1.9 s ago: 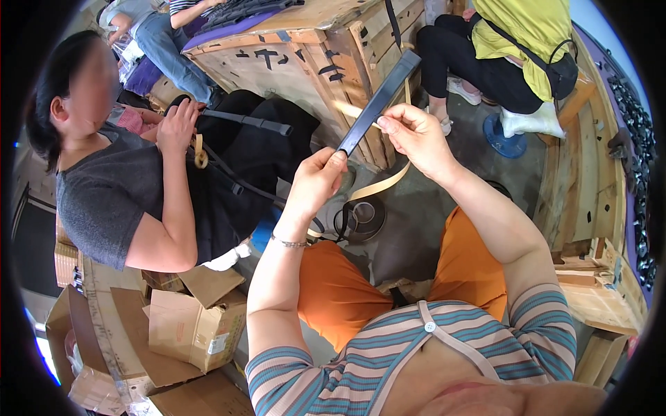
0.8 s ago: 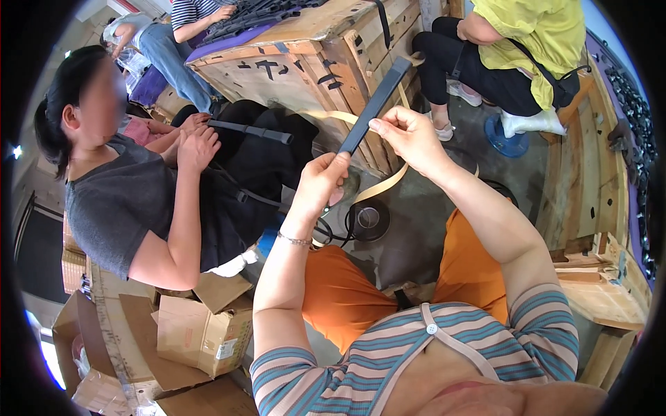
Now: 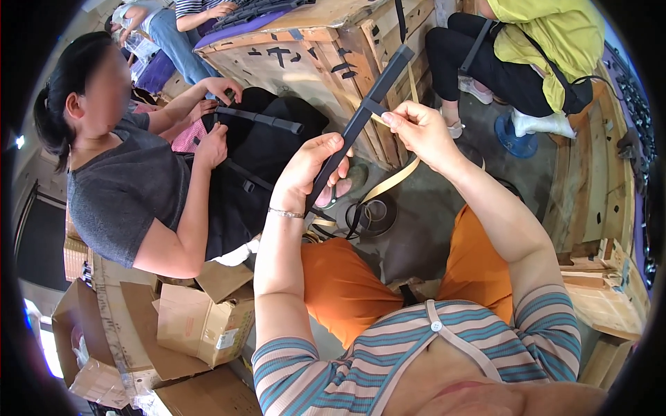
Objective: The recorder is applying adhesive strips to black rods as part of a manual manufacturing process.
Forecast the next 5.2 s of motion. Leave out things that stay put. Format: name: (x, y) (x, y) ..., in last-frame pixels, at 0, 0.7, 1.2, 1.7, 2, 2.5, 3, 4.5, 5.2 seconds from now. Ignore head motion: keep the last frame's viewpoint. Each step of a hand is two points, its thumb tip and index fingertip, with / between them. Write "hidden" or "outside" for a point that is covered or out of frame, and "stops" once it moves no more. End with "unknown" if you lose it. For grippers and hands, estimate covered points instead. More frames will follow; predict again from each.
long black rod: (348, 139) (345, 140) (340, 133) (341, 137) (339, 137) (349, 137) (352, 135) (334, 92) (382, 119)
black adhesive strip with tan paper backing: (386, 119) (385, 122) (384, 121) (385, 123) (383, 123) (377, 119) (380, 118) (387, 119) (425, 80)
left hand: (340, 134)/(348, 152) (347, 144)/(340, 147) (329, 132)/(343, 152) (325, 132)/(347, 155) (327, 132)/(345, 155) (344, 141)/(349, 152) (346, 138)/(357, 152) (321, 103)/(349, 123) (369, 109)/(389, 136)
right hand: (385, 117)/(390, 128) (386, 125)/(404, 138) (386, 123)/(407, 137) (387, 125)/(409, 139) (384, 127)/(398, 138) (375, 119)/(375, 128) (382, 119)/(379, 127) (390, 114)/(388, 121) (419, 82)/(411, 85)

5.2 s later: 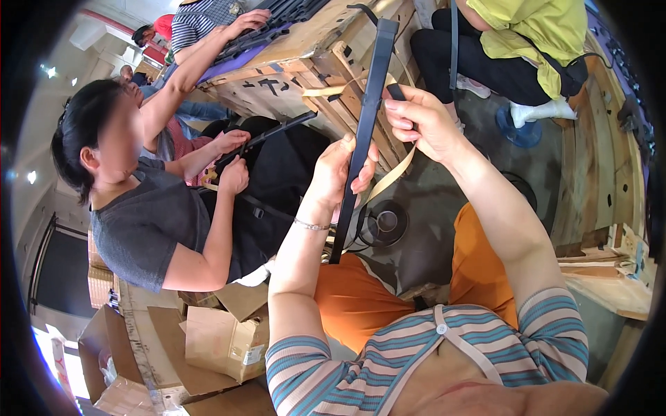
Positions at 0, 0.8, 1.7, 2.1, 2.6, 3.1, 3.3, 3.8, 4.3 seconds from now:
long black rod: (363, 140) (326, 137) (363, 148) (368, 149) (361, 150) (360, 150) (367, 156) (359, 155) (359, 167)
black adhesive strip with tan paper backing: (396, 96) (364, 145) (375, 109) (376, 115) (386, 115) (382, 114) (379, 121) (371, 130) (376, 129)
left hand: (349, 133)/(372, 155) (352, 132)/(346, 145) (387, 146)/(385, 163) (393, 149)/(385, 161) (376, 148)/(378, 173) (369, 150)/(376, 179) (377, 147)/(395, 174) (338, 127)/(371, 149) (341, 136)/(373, 169)
right hand: (390, 99)/(384, 103) (367, 154)/(377, 155) (373, 109)/(382, 118) (375, 113)/(389, 120) (387, 118)/(398, 131) (381, 116)/(381, 116) (378, 120)/(378, 120) (372, 135)/(375, 143) (383, 118)/(393, 123)

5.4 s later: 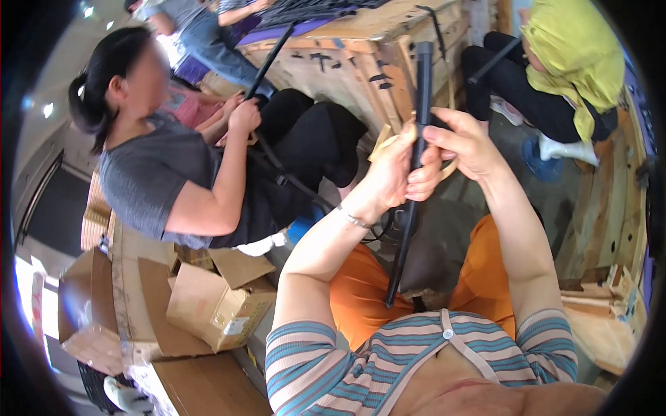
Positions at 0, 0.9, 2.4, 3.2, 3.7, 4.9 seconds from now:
long black rod: (416, 166) (379, 118) (408, 117) (402, 121) stops
black adhesive strip with tan paper backing: (434, 127) (447, 114) (426, 122) (414, 134) stops
left hand: (403, 117)/(425, 160) (395, 130)/(401, 147) (395, 135)/(405, 151) (392, 141)/(408, 146) stops
right hand: (427, 130)/(416, 130) (451, 117)/(434, 117) (430, 122)/(429, 131) (413, 130)/(411, 138) stops

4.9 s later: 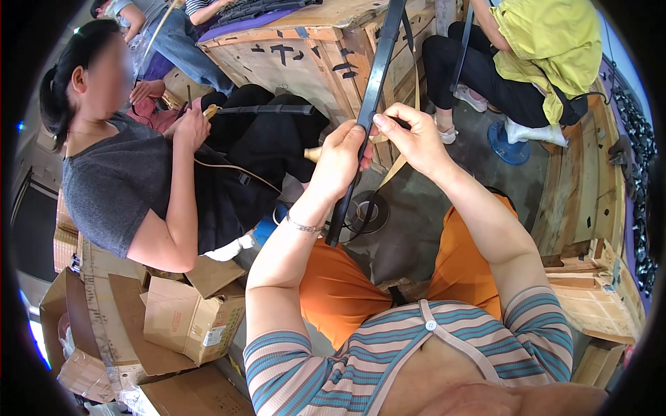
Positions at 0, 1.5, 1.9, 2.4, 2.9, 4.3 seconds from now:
long black rod: (368, 108) (358, 113) (353, 113) (343, 111) (330, 92) (360, 112)
black adhesive strip with tan paper backing: (380, 123) (383, 124) (383, 126) (380, 132) (371, 155) (370, 136)
left hand: (359, 127)/(375, 133) (344, 120)/(365, 132) (342, 119)/(358, 129) (329, 117)/(346, 135) (324, 132)/(351, 129) (350, 119)/(360, 130)
right hand: (378, 120)/(376, 128) (386, 123)/(386, 132) (385, 125)/(387, 133) (383, 131)/(387, 141) (382, 174)/(389, 170) (371, 137)/(372, 144)

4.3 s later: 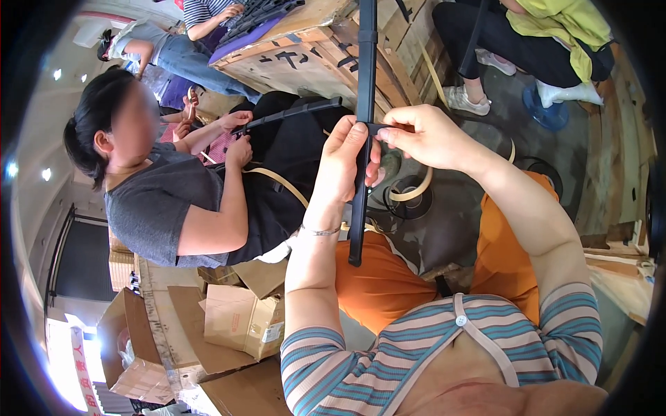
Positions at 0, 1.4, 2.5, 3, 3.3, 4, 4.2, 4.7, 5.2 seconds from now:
long black rod: (365, 110) (430, 99) (365, 101) (382, 84) (383, 83) (395, 77) stops
black adhesive strip with tan paper backing: (382, 132) (435, 55) (395, 141) (404, 123) (398, 125) (394, 130) (394, 129) (396, 127) (398, 123)
left hand: (356, 120)/(371, 128) (410, 156)/(426, 174) (386, 132)/(388, 139) (369, 129)/(399, 151) (375, 131)/(394, 135) (388, 134)/(392, 132) (388, 134)/(392, 132) (389, 134)/(392, 131) (366, 122)/(390, 128)
right hand: (382, 133)/(386, 139) (438, 53)/(437, 64) (398, 142)/(405, 148) (406, 120)/(412, 134) (399, 127)/(406, 138) (392, 130)/(396, 140) (392, 131)/(395, 139) (393, 127)/(399, 137) (396, 123)/(402, 133)

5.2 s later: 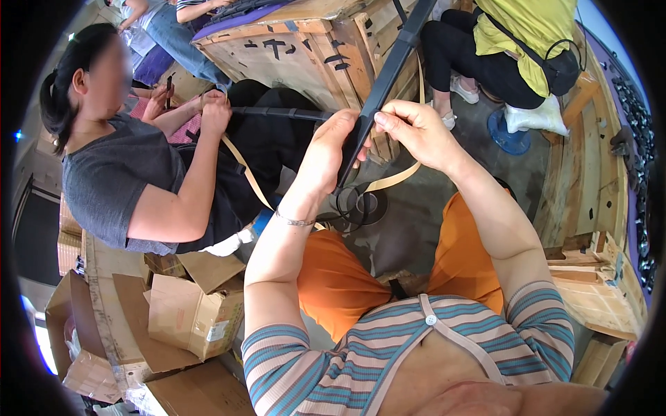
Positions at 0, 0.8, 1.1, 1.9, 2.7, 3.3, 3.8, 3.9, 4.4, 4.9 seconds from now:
long black rod: (387, 77) (389, 74) (388, 70) (368, 61) (355, 68) (345, 71) (344, 66) (348, 64) (373, 68) (446, 96)
black adhesive strip with tan paper backing: (379, 120) (379, 117) (373, 121) (381, 124) (377, 123) (392, 131) (367, 128) (363, 135) (368, 125) (374, 99)
left hand: (348, 114)/(370, 124) (347, 111)/(368, 125) (359, 112)/(369, 130) (343, 120)/(357, 127) (338, 115)/(347, 118) (322, 113)/(349, 107) (319, 113)/(350, 101) (325, 119)/(351, 100) (350, 124)/(367, 107) (376, 150)/(411, 138)
right hand: (377, 119)/(381, 130) (375, 116)/(379, 129) (371, 120)/(375, 133) (383, 126)/(390, 145) (379, 125)/(384, 142) (396, 132)/(409, 148) (387, 142)/(380, 135) (377, 141)/(369, 127) (368, 128)/(370, 136) (379, 102)/(374, 108)

